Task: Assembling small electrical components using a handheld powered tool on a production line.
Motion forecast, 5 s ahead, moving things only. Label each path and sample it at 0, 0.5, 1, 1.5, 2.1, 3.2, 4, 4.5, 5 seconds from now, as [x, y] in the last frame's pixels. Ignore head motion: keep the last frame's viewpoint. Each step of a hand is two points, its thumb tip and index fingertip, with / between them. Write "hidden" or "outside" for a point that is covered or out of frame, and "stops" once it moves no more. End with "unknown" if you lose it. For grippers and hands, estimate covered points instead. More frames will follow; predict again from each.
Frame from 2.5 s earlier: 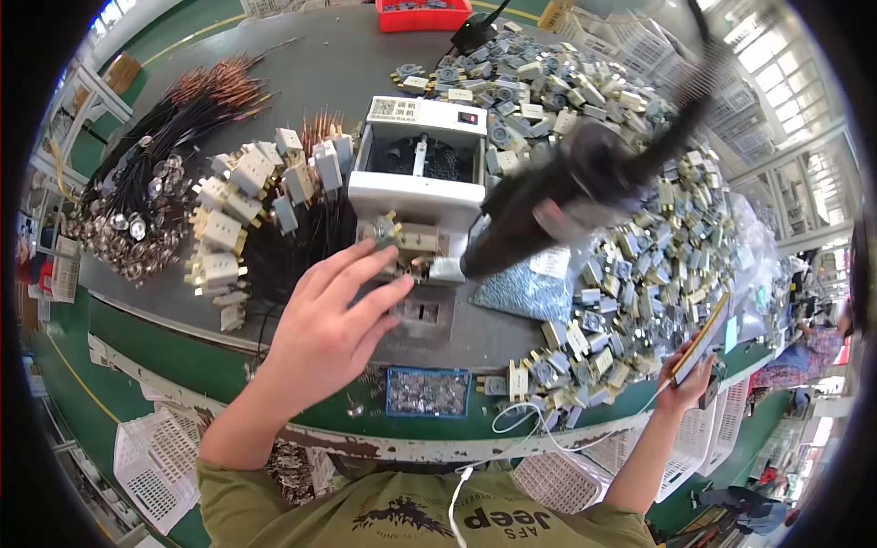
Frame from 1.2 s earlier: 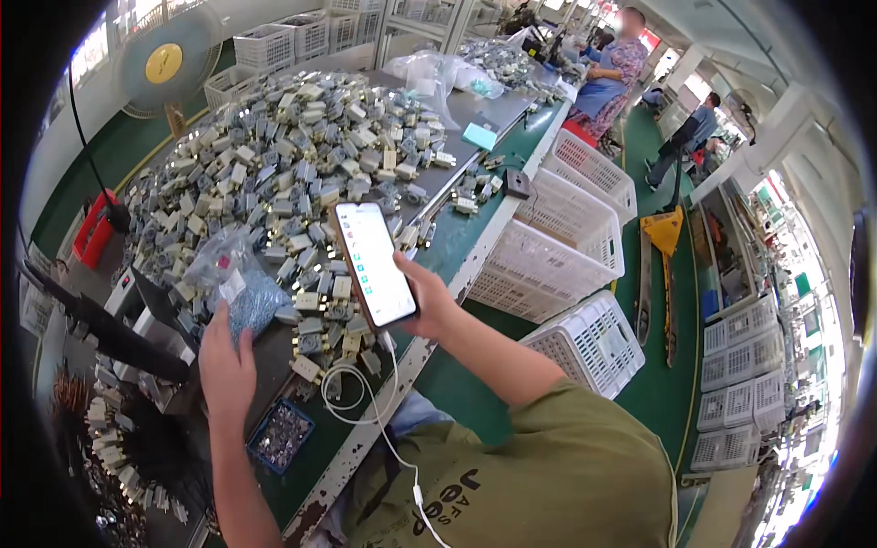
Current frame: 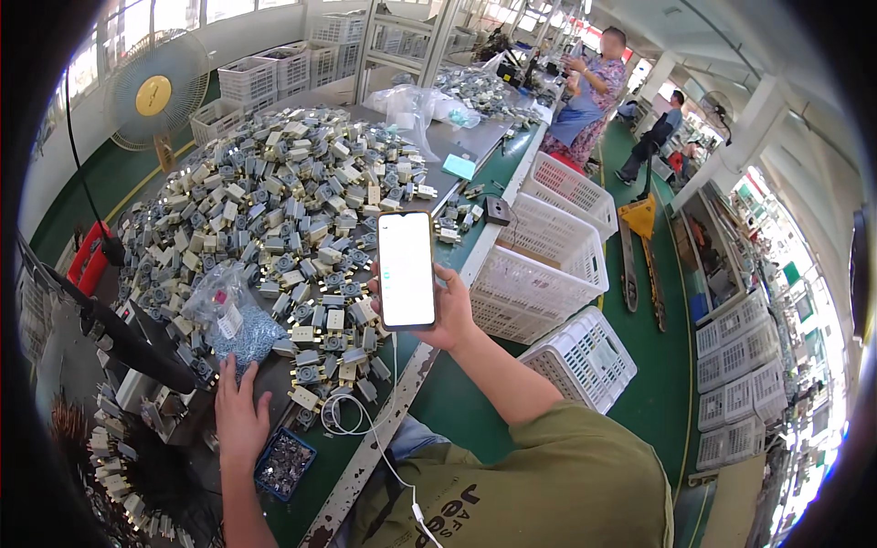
smartphone: [407, 270] [393, 284] [385, 294] [428, 246] [385, 281] [352, 316] [338, 354] outside hidden
left hand: [261, 397]/[251, 366] [264, 402]/[252, 368] [265, 403]/[254, 370] [263, 412]/[253, 378] [380, 428]/[382, 379] [388, 435]/[373, 387] [315, 472]/[280, 442] outside/[231, 546] unknown
right hand: [433, 263]/[389, 254] [417, 279]/[373, 270] [409, 287]/[363, 278] [448, 241]/[405, 234] [414, 271]/[350, 266] [374, 306]/[315, 308] [357, 345]/[285, 363] [243, 529]/[228, 530] [365, 522]/[331, 539]

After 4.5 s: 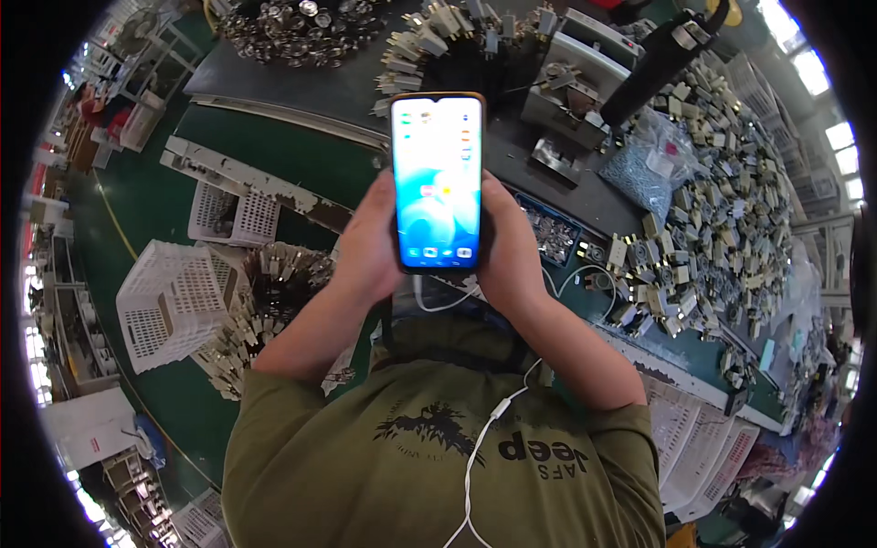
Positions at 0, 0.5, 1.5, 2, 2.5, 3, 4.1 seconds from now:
smartphone: [437, 182] [140, 182] [343, 167] stops
clear plastic bag of screws: [650, 164] [650, 164] [650, 164] [650, 164] [636, 172] [735, 205] hidden
left hand: [387, 172]/[422, 160] [103, 204]/[129, 177] unknown
right hand: [486, 182]/[457, 160] [492, 324]/[462, 285] [541, 283]/[532, 250] [570, 263]/[563, 235] [662, 152]/[703, 156] [777, 215]/[771, 211] [797, 287]/[815, 294]

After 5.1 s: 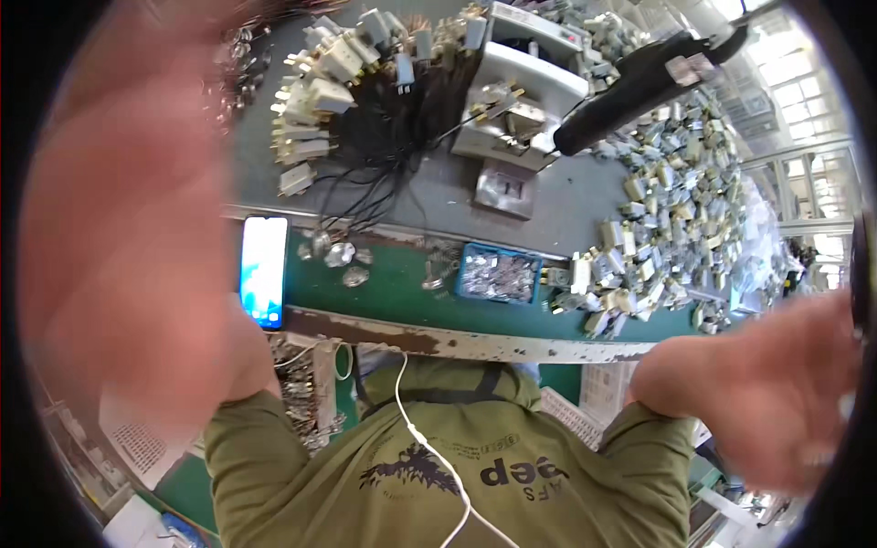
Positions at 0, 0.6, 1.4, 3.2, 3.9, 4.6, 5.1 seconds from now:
grey thermostat housing with brass tabs: hidden hidden hidden [583, 216] [576, 212] [529, 184] [514, 189]
assembled thermostat with black lead: [495, 99] [308, 65] hidden hidden hidden hidden hidden
left hand: [515, 77]/outside [310, 79]/[292, 50] [339, 113]/[335, 75] [435, 281]/[434, 269] [483, 285]/[493, 280] [491, 289]/[501, 276] [517, 275]/[515, 262]

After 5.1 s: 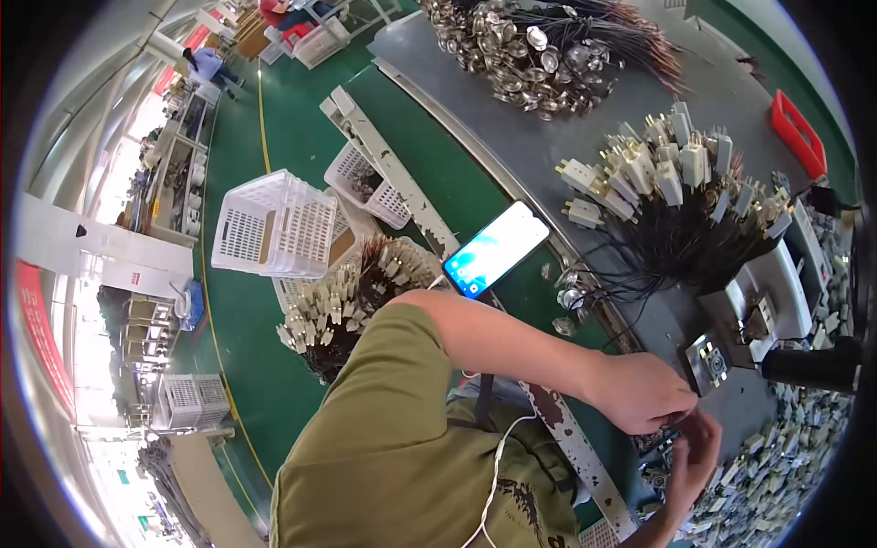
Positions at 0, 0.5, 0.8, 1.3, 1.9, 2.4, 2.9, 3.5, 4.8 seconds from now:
left hand: [658, 423]/[666, 413] [661, 419]/[672, 405] [659, 424]/[669, 414] [655, 431]/[668, 423] [633, 416]/[653, 413] [640, 419]/[654, 408] [616, 434]/[638, 437] [637, 425]/[654, 422] [641, 422]/[663, 424]
right hand: [680, 432]/[698, 410] [667, 428]/[677, 420] [661, 430]/[677, 423] [673, 430]/[663, 421] [657, 418]/[645, 407] [639, 430]/[652, 418] [660, 417]/[637, 442] [646, 432]/[657, 418] [658, 430]/[677, 398]

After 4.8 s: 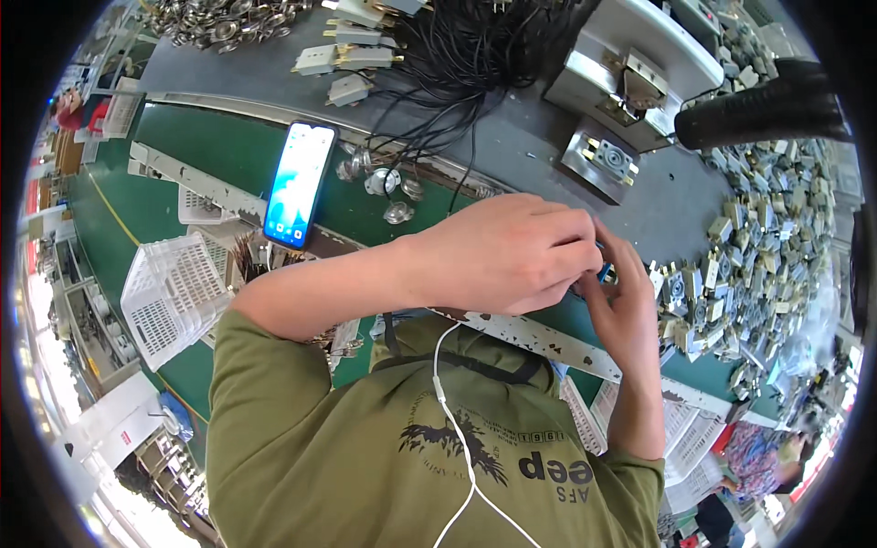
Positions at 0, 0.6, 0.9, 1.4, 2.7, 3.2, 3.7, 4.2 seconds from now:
round metal capsule with black-sleeved lead: hidden [510, 197] [531, 195] [655, 220] [648, 243] [648, 215] [648, 212] [602, 143]
left hand: [558, 276]/[584, 267] [459, 168]/[491, 158] [488, 96]/[503, 88] [501, 98]/[511, 80] [588, 192]/[605, 169] [569, 180]/[587, 174] [562, 174]/[574, 168] [502, 98]/[515, 104]
right hand: [592, 269]/[593, 224] [513, 177]/[506, 152] [520, 165]/[504, 149] [633, 211]/[627, 164] [618, 254]/[635, 212] [640, 217]/[623, 179] [635, 219]/[631, 181] [632, 179]/[634, 153]

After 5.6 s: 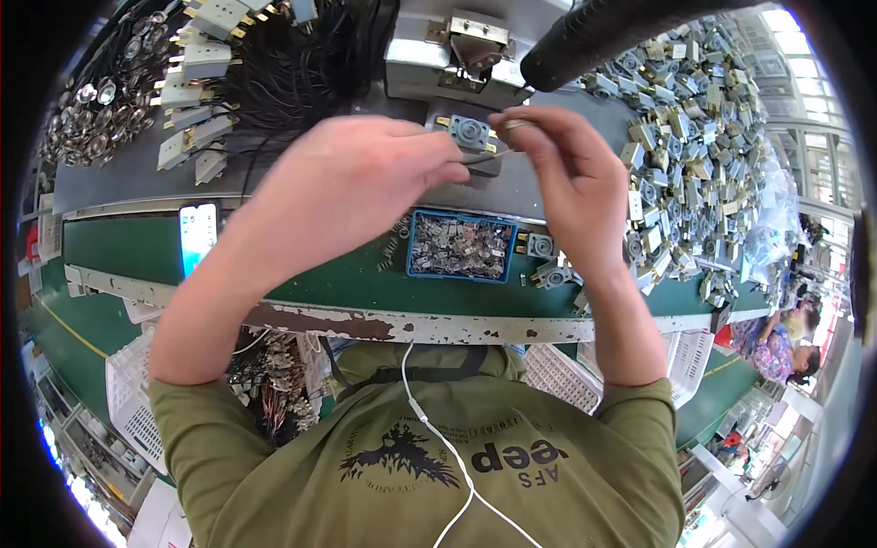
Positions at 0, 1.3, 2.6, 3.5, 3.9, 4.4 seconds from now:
black electric screwdriver: [603, 33] [603, 33] [641, 22] [630, 42] [643, 74] [616, 67]
round metal capsule with black-sleeved lead: [517, 133] [468, 230] [470, 135] stops
left hand: [430, 185]/[433, 177] [428, 234]/[442, 211] [454, 144]/[470, 124] [453, 147]/[473, 125] [454, 146]/[465, 121] [453, 142]/[466, 119]
right hand: [503, 154]/[485, 136] [495, 222]/[493, 193] unknown

